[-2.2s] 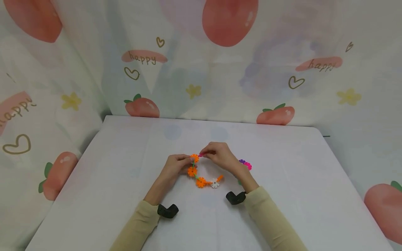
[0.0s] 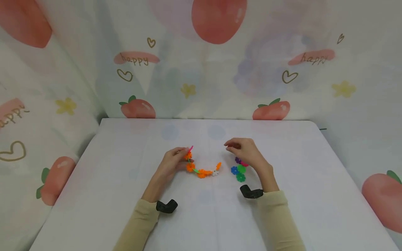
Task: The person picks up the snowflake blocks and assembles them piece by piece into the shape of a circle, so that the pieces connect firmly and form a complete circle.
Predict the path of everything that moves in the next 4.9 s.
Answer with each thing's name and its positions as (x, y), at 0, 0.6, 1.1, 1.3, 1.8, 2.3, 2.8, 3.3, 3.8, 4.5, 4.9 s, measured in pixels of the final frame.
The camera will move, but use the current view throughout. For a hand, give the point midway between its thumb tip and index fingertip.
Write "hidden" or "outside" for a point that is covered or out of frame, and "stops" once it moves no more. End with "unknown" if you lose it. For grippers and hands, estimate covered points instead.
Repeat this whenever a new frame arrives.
chain of linked snowflake blocks: (201, 173) (202, 173) (201, 172) (202, 173) (201, 172) (202, 174) (202, 174) (203, 177) (201, 178) (193, 177) (192, 177)
pink snowflake block: (244, 164) (245, 161) (240, 150) (234, 149) (214, 148) (200, 145) (198, 147) (196, 151) (194, 150) (187, 152) (187, 153)
right hand: (232, 148) (251, 162) (246, 152) (240, 149) (221, 148) (207, 144) (205, 145) (202, 149) (210, 147) (245, 158) (245, 159)

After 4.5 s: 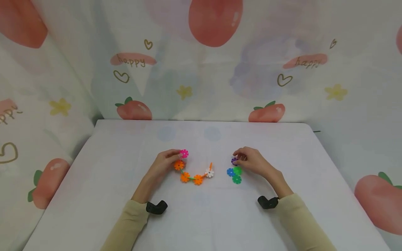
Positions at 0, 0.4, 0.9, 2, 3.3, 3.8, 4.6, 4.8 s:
pink snowflake block: (184, 153) (184, 154) (184, 156) (186, 159) (178, 159) (179, 156) stops
purple snowflake block: (234, 161) (234, 161) (214, 154) (191, 156) (182, 153) (185, 154) stops
light green snowflake block: (237, 170) (237, 170) (237, 170) (237, 170) (237, 170) (238, 170) (214, 157) (207, 154)
right hand: (241, 159) (241, 161) (221, 154) (199, 157) (235, 163) (245, 170) (221, 156) (214, 153)

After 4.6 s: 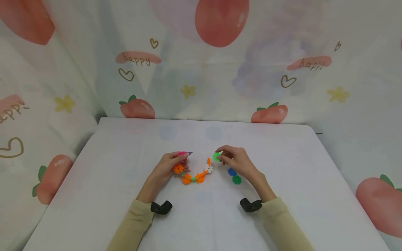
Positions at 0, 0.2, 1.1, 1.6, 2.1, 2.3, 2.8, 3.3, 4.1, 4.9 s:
pink snowflake block: (182, 154) (182, 154) (182, 155) (182, 156) (182, 153) (181, 160) (180, 163) (177, 165) (179, 167) (181, 168)
light green snowflake block: (217, 156) (210, 154) (196, 153) (195, 154) (193, 148) (188, 149) (188, 151) (186, 155) (188, 155) (189, 157)
blue snowflake block: (232, 172) (232, 172) (232, 172) (232, 172) (232, 172) (232, 172) (232, 172) (229, 169) (202, 154) (195, 156)
right hand: (224, 156) (217, 153) (204, 152) (203, 152) (206, 147) (216, 147) (240, 164) (237, 168) (210, 155) (203, 156)

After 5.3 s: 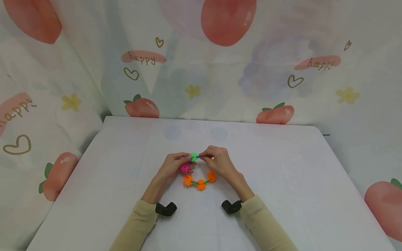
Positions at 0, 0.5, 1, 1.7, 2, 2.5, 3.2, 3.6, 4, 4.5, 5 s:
dark green snowflake block: (241, 182) (241, 182) (241, 182) (241, 182) (229, 168) (209, 156) (205, 158) stops
right hand: (207, 157) (207, 157) (216, 155) (248, 181) (236, 169) (216, 157) (212, 157) (211, 158) (212, 156) (220, 166) (217, 163)

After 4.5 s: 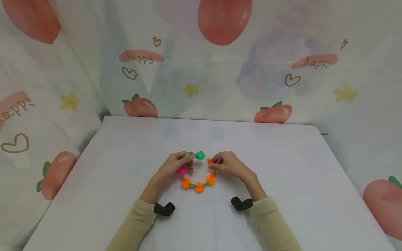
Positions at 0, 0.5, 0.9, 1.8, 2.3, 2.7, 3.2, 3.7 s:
chain of linked snowflake blocks: (199, 187) (199, 187) (199, 186) (202, 186) (206, 186) (209, 184) (209, 183) (211, 166)
pink snowflake block: (182, 171) (182, 172) (182, 172) (182, 174) (185, 176) (189, 175) (189, 175) (193, 159)
light green snowflake block: (187, 156) (187, 157) (186, 156) (187, 158) (189, 160) (191, 161) (192, 162) (195, 147)
blue snowflake block: (195, 155) (194, 157) (194, 156) (195, 160) (197, 161) (198, 159) (198, 159) (200, 145)
dark green snowflake block: (200, 155) (199, 156) (199, 154) (199, 157) (201, 158) (203, 157) (203, 158) (205, 143)
left hand: (202, 157) (202, 156) (202, 156) (202, 159) (204, 160) (203, 161) (201, 161) (204, 149)
right hand: (218, 165) (215, 162) (214, 162) (214, 162) (215, 161) (220, 159) (220, 162) (222, 148)

